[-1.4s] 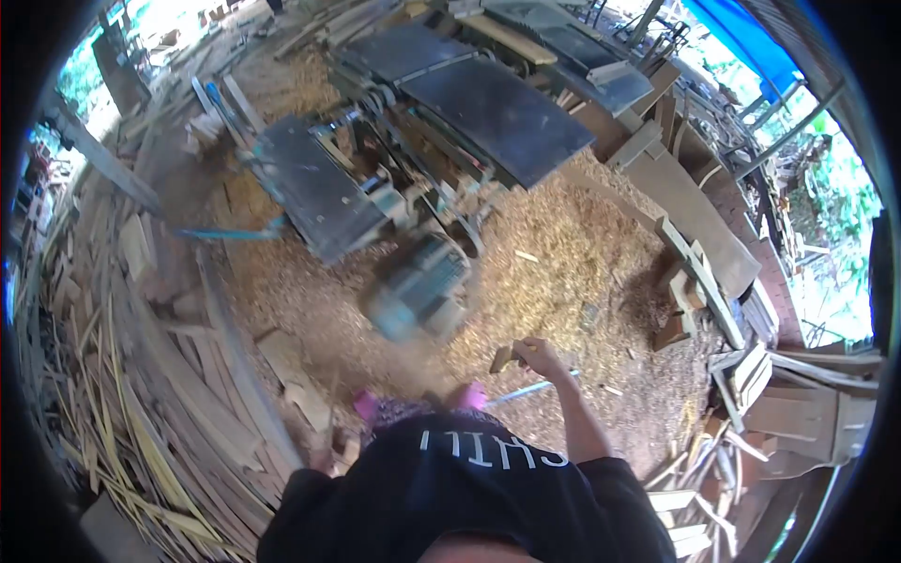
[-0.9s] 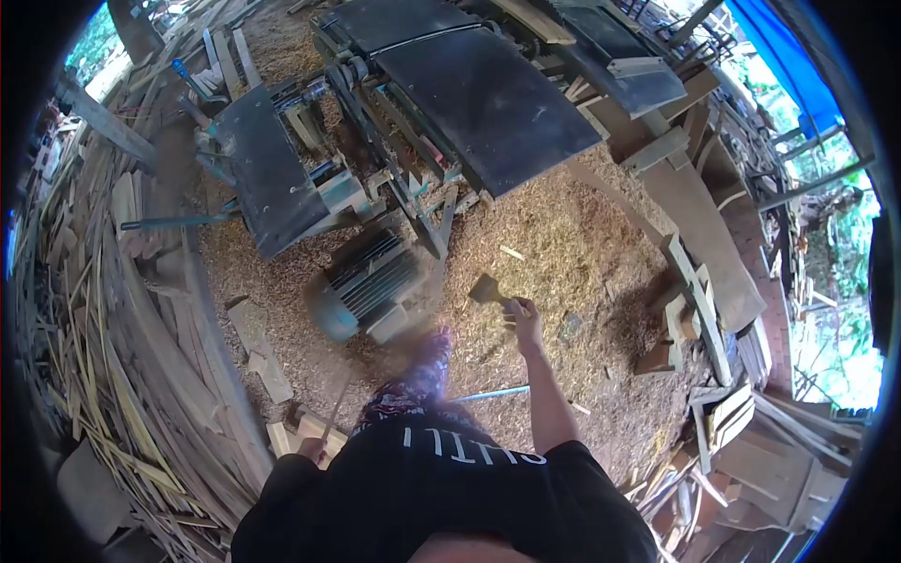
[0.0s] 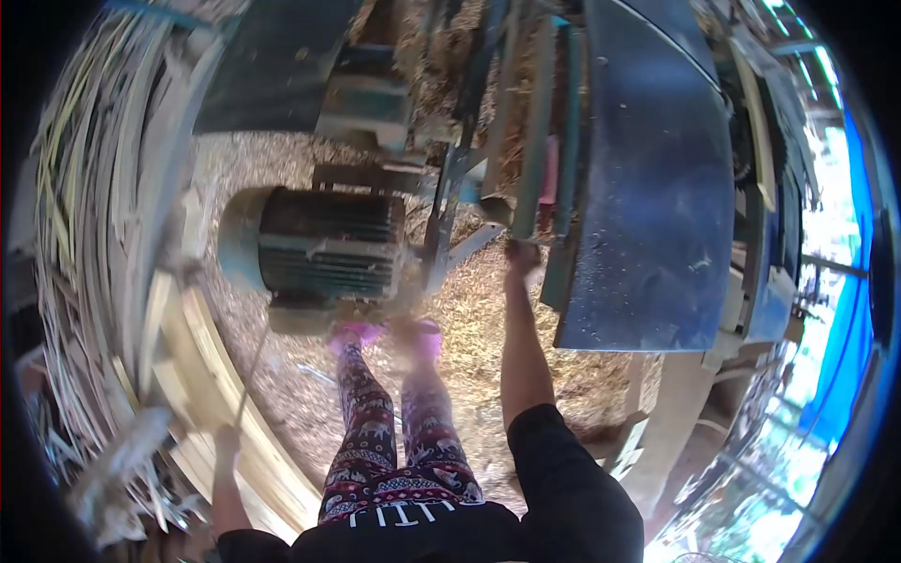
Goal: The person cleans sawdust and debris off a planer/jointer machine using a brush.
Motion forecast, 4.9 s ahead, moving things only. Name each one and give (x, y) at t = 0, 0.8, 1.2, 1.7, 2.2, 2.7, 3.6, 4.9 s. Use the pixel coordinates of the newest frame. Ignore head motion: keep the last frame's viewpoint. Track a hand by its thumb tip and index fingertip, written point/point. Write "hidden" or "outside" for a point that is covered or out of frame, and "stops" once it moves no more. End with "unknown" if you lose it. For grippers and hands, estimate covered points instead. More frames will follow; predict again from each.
small paintbrush: (498, 217) (516, 188) (525, 188) (561, 144) (577, 146) (573, 179) (618, 196) (567, 229)
long thin stick: (251, 377) (275, 391) (288, 395) (296, 387) stops
left hand: (237, 427)/(232, 432) (274, 450)/(275, 457) (294, 452)/(298, 459) (315, 455)/(318, 458) (314, 457)/(317, 461) (308, 458)/(311, 462) (323, 457)/(325, 457) (319, 453)/(321, 456)
right hand: (523, 237)/(518, 236) (530, 195)/(535, 191) (556, 197)/(559, 188) (581, 146)/(577, 147) (588, 157)/(592, 154) (584, 197)/(588, 197) (619, 195)/(623, 183) (590, 220)/(593, 218)

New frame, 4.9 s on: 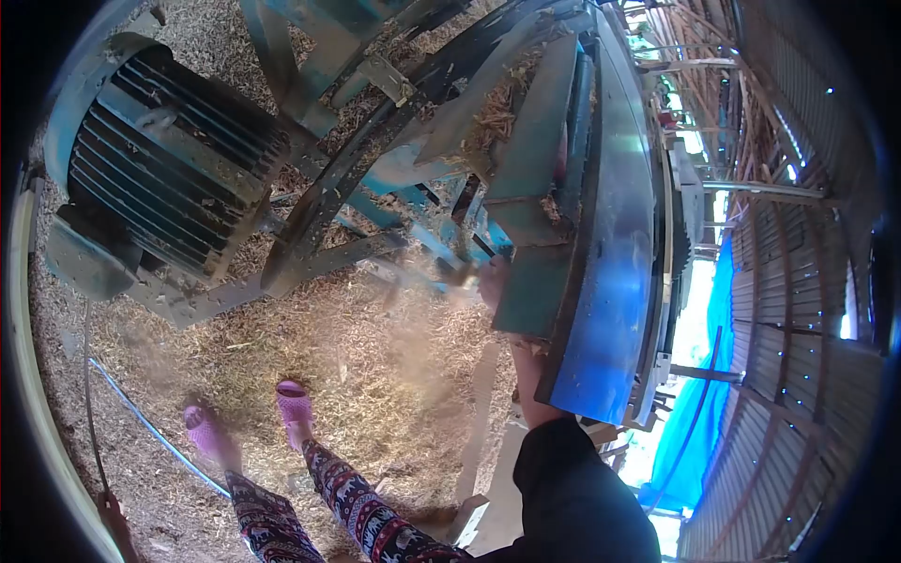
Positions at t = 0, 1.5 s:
small paintbrush: (459, 274) (419, 287)
right hand: (493, 268)/(494, 269) (430, 297)/(429, 289)

